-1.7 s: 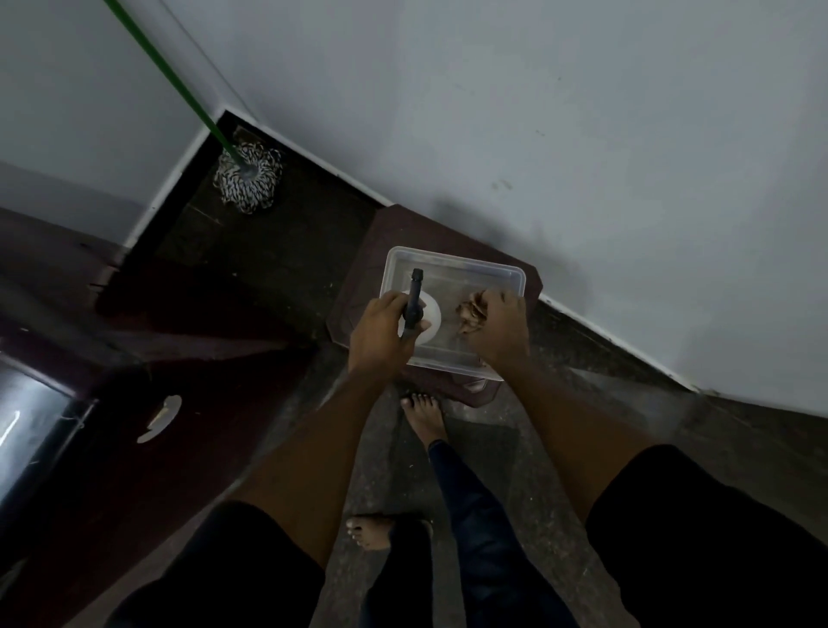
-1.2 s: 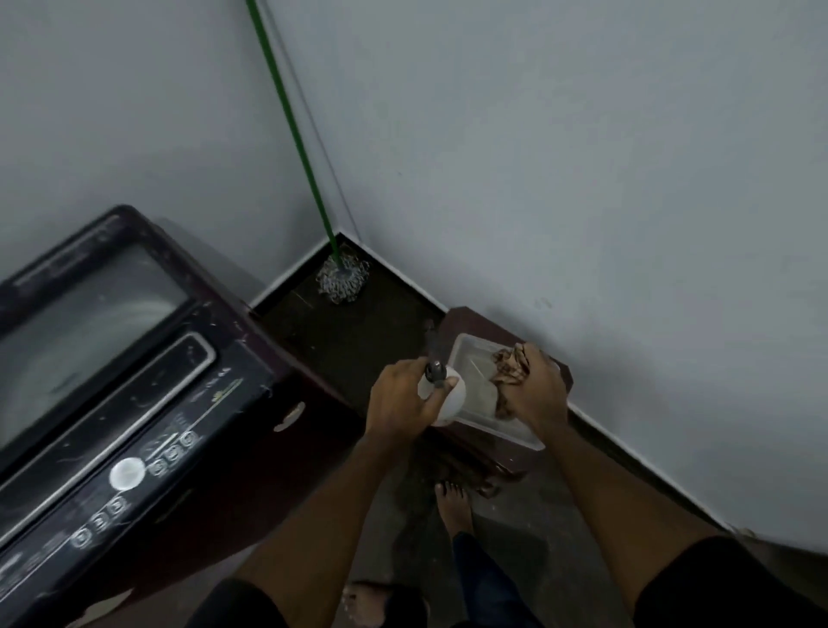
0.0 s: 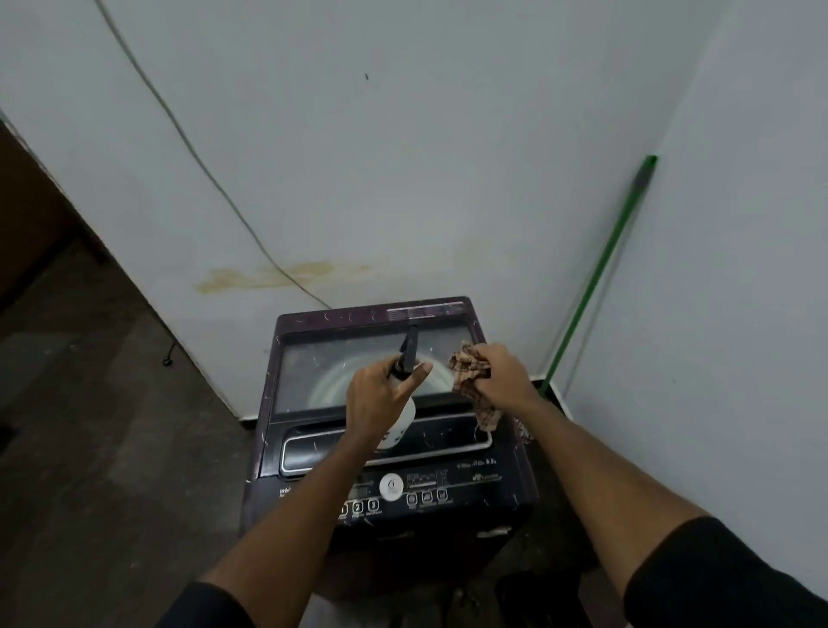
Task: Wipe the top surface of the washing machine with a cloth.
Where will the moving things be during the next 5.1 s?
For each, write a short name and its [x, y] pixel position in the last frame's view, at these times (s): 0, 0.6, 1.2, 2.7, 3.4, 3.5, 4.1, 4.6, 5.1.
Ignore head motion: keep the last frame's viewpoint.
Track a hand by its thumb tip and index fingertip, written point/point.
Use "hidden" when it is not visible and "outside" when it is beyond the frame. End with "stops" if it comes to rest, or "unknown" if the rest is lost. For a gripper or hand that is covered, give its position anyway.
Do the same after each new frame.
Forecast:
white spray bottle with black nozzle: [397, 404] [402, 389] [396, 379] [388, 382] [356, 385] [354, 383] [350, 386] [352, 398] [353, 400]
brown checked cloth: [471, 378] [440, 354] [460, 303] [442, 301] [428, 295] [405, 296] [414, 307] [390, 303] [365, 316]
left hand: [429, 364]/[418, 364] [422, 347]/[401, 350] [417, 332]/[414, 343] [414, 350]/[405, 358] [383, 359]/[379, 361] [378, 357]/[374, 363] [371, 353]/[368, 356] [362, 353]/[360, 359] [365, 352]/[361, 360]
right hand: [479, 381]/[471, 357] [436, 371]/[442, 344] [470, 315]/[467, 290] [451, 318]/[442, 293] [438, 307]/[426, 288] [415, 310]/[398, 292] [430, 320]/[410, 301] [402, 317]/[383, 297] [386, 332]/[357, 314]

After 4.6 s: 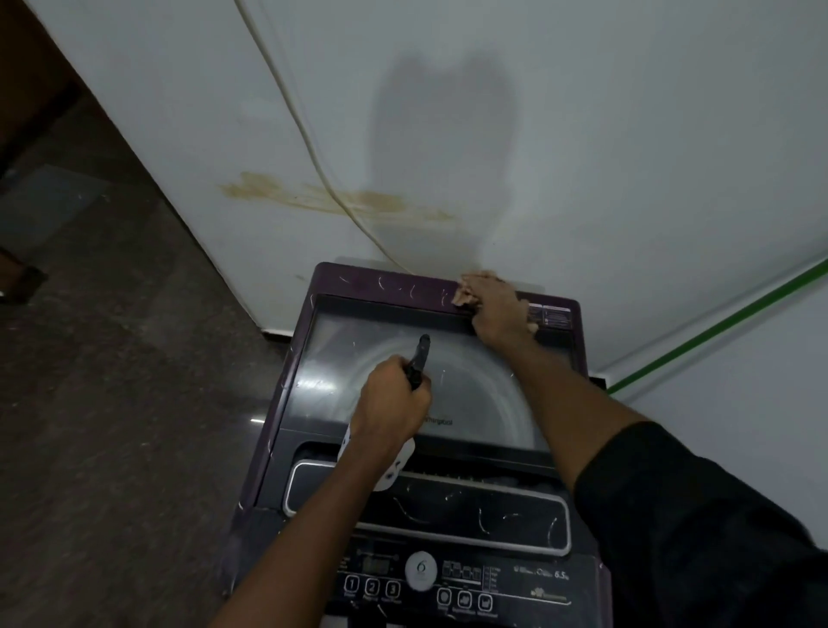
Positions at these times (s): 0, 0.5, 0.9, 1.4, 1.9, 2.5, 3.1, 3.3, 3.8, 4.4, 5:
white spray bottle with black nozzle: [395, 440] [396, 445] [395, 446] [393, 442] [372, 443] [296, 441] [252, 439] [252, 430] [255, 420] [258, 428] [235, 442]
brown checked cloth: [474, 293] [435, 303] [414, 310] [425, 314] [418, 288] [400, 280] [382, 277] [316, 303] [301, 320] [364, 289] [343, 300]
left hand: [422, 372]/[417, 380] [427, 371]/[419, 382] [420, 368]/[413, 377] [415, 369]/[410, 377] [386, 366]/[383, 376] [335, 380]/[327, 392] [299, 395]/[296, 389] [294, 380]/[290, 379] [293, 367]/[287, 370] [295, 365]/[290, 369] [276, 375]/[268, 381]
right hand: [486, 319]/[466, 280] [459, 334]/[425, 297] [439, 336]/[402, 306] [452, 337]/[416, 311] [438, 313]/[411, 274] [416, 303]/[400, 265] [403, 298]/[374, 266] [349, 324]/[301, 304] [332, 335]/[292, 324] [373, 278]/[369, 266] [365, 319]/[339, 300]

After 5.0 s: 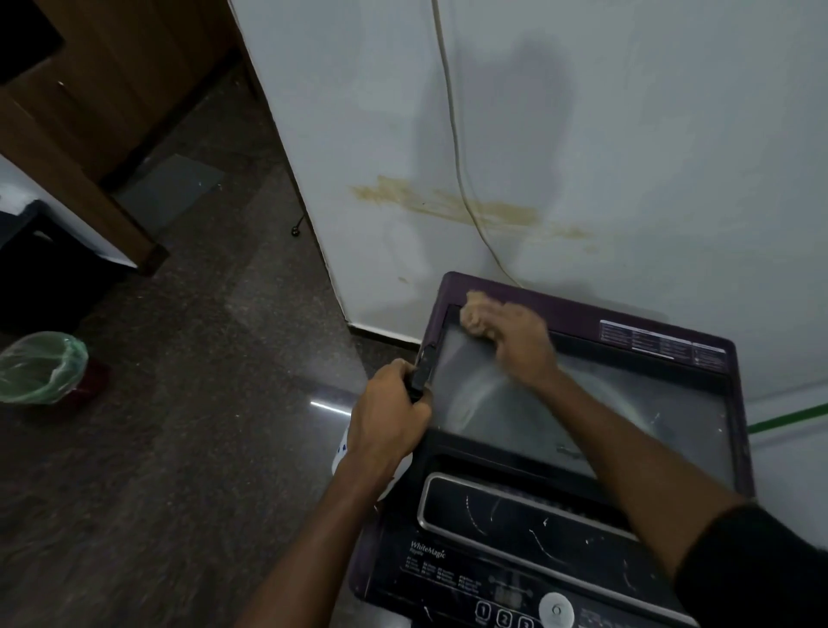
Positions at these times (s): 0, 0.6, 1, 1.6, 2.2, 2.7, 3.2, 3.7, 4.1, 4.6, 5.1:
white spray bottle with black nozzle: [386, 447] [389, 464] [390, 473] [438, 456] [474, 442] [499, 442] [533, 437] [584, 447] [603, 451] [605, 452] [595, 452]
brown checked cloth: [480, 313] [450, 324] [473, 319] [516, 397] [599, 349] [650, 352] [664, 345] [689, 358] [708, 365] [719, 384] [704, 410]
left hand: [424, 385]/[419, 391] [425, 405]/[424, 406] [424, 412]/[423, 413] [476, 404]/[476, 404] [516, 400]/[515, 391] [545, 409]/[545, 397] [578, 406]/[578, 398] [636, 423]/[637, 413] [653, 428]/[654, 418] [661, 432]/[656, 421] [635, 422]/[646, 411]
right hand: [501, 336]/[476, 313] [462, 345]/[436, 333] [495, 348]/[464, 326] [513, 423]/[482, 409] [619, 376]/[589, 344] [670, 375]/[648, 337] [681, 368]/[658, 333] [704, 384]/[684, 352] [724, 389]/[710, 357] [738, 410]/[715, 381] [719, 433]/[697, 412]

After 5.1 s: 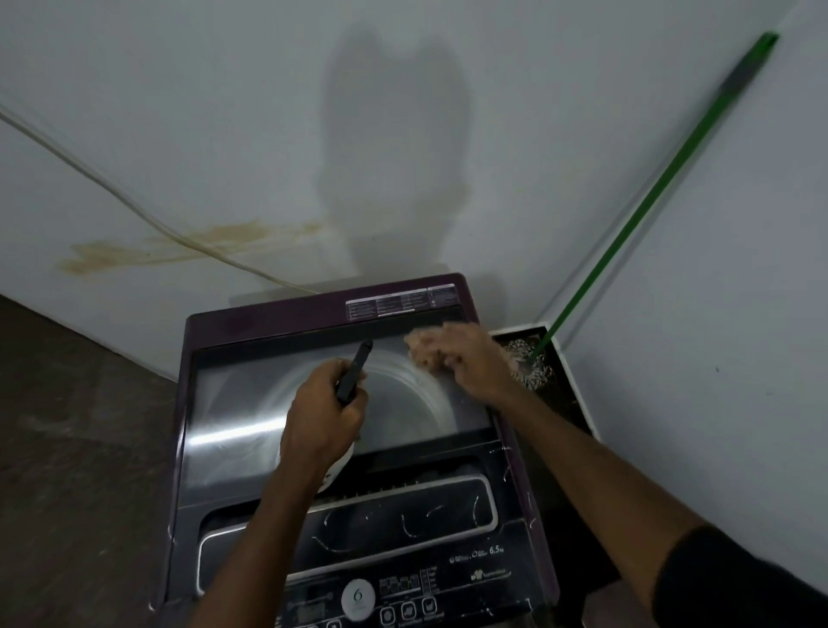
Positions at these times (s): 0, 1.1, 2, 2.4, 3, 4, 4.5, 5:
white spray bottle with black nozzle: [330, 438] [127, 483] [233, 484] [267, 483] [101, 568] [45, 615] outside [128, 614]
brown checked cloth: [431, 347] [233, 317] [376, 320] [438, 318] [212, 377] [217, 448] [242, 477] [289, 411]
left hand: [361, 391]/[364, 377] [185, 421]/[188, 413] [278, 406]/[277, 395] [307, 410]/[308, 400] [161, 466]/[161, 463] [120, 495]/[120, 495] [123, 515]/[123, 521] [179, 503]/[182, 497]
right hand: [449, 360]/[425, 352] [238, 318]/[215, 305] [396, 336]/[365, 307] [456, 344]/[441, 306] [231, 391]/[193, 369] [187, 497]/[158, 505] [265, 486]/[207, 497] [308, 418]/[264, 412]

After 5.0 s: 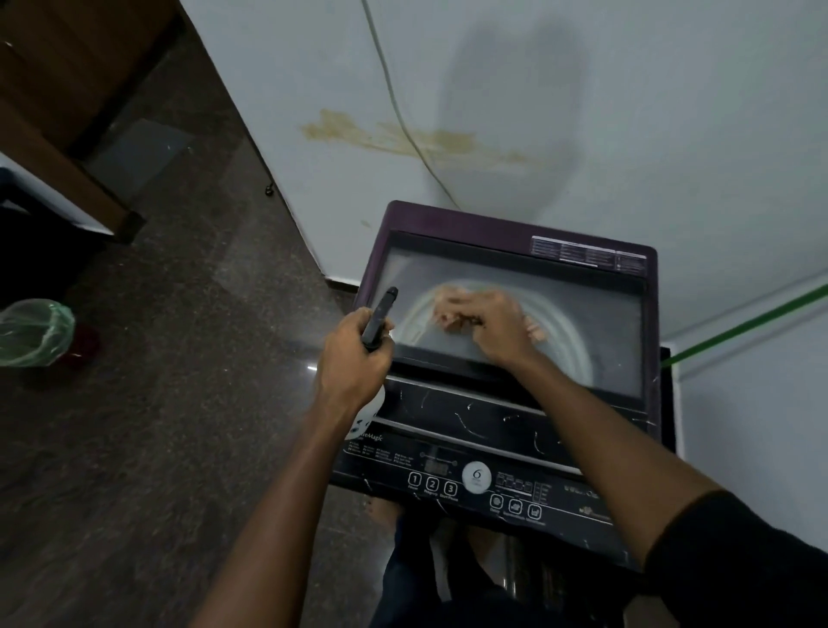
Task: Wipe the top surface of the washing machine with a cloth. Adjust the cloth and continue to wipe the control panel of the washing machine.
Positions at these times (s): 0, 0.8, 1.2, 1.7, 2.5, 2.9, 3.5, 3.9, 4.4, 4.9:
white spray bottle with black nozzle: [365, 388] [421, 387] [440, 386] [435, 383] [455, 334] [439, 309] stops
brown checked cloth: [463, 309] [479, 337] [538, 331] [547, 302] [539, 329] [559, 291] [605, 238] [540, 317] [561, 303] [584, 260]
left hand: [387, 337]/[392, 332] [444, 334]/[452, 327] [463, 334]/[469, 327] [459, 329]/[465, 322] [473, 274]/[472, 271] [458, 272]/[440, 255] [561, 309]/[545, 294] [521, 259]/[527, 264] [527, 273]/[518, 260] [535, 250]/[540, 234]
right hand: [475, 322]/[443, 301] [484, 353]/[463, 334] [539, 299]/[522, 295] [580, 249]/[558, 252] [546, 290]/[557, 299] [567, 214]/[567, 220] [668, 96]/[634, 118] [624, 267]/[585, 298] [640, 285]/[634, 273] [669, 238]/[667, 237]

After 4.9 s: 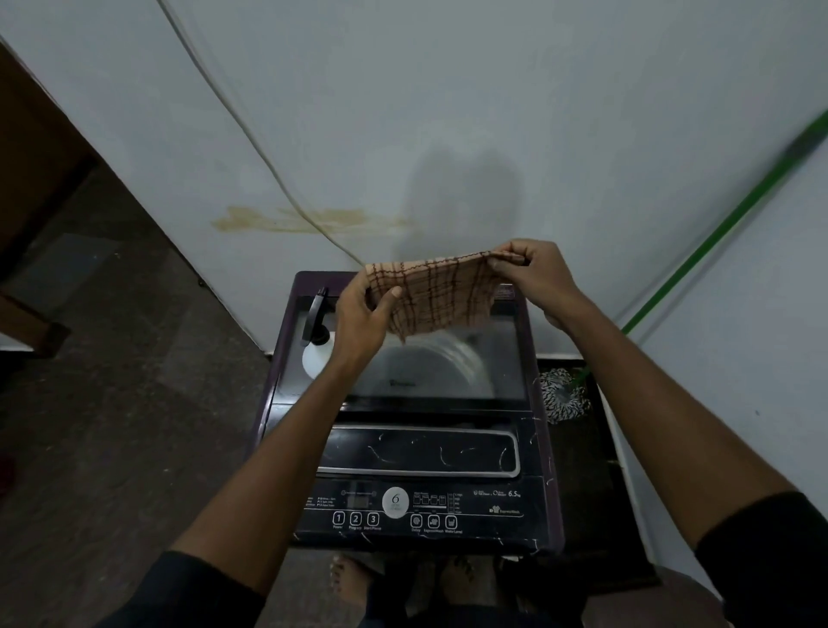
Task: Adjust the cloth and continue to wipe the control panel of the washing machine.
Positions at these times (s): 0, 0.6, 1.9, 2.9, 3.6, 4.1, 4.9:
white spray bottle with black nozzle: [318, 350] [318, 350] [332, 355] [413, 366] [381, 364] [373, 361] [373, 361]
brown checked cloth: [433, 293] [430, 359] [460, 372] [495, 365] [488, 371] [478, 370] [486, 355]
left hand: [393, 291]/[394, 279] [393, 374]/[388, 350] [342, 335]/[337, 338] [423, 350]/[415, 338] [389, 348]/[382, 344] [454, 395]/[450, 384] [474, 355]/[463, 339]
right hand: [489, 266]/[488, 266] [469, 347]/[457, 325] [480, 387]/[458, 375] [520, 391]/[502, 377] [504, 403]/[466, 367] [487, 394]/[499, 390] [507, 354]/[521, 325]

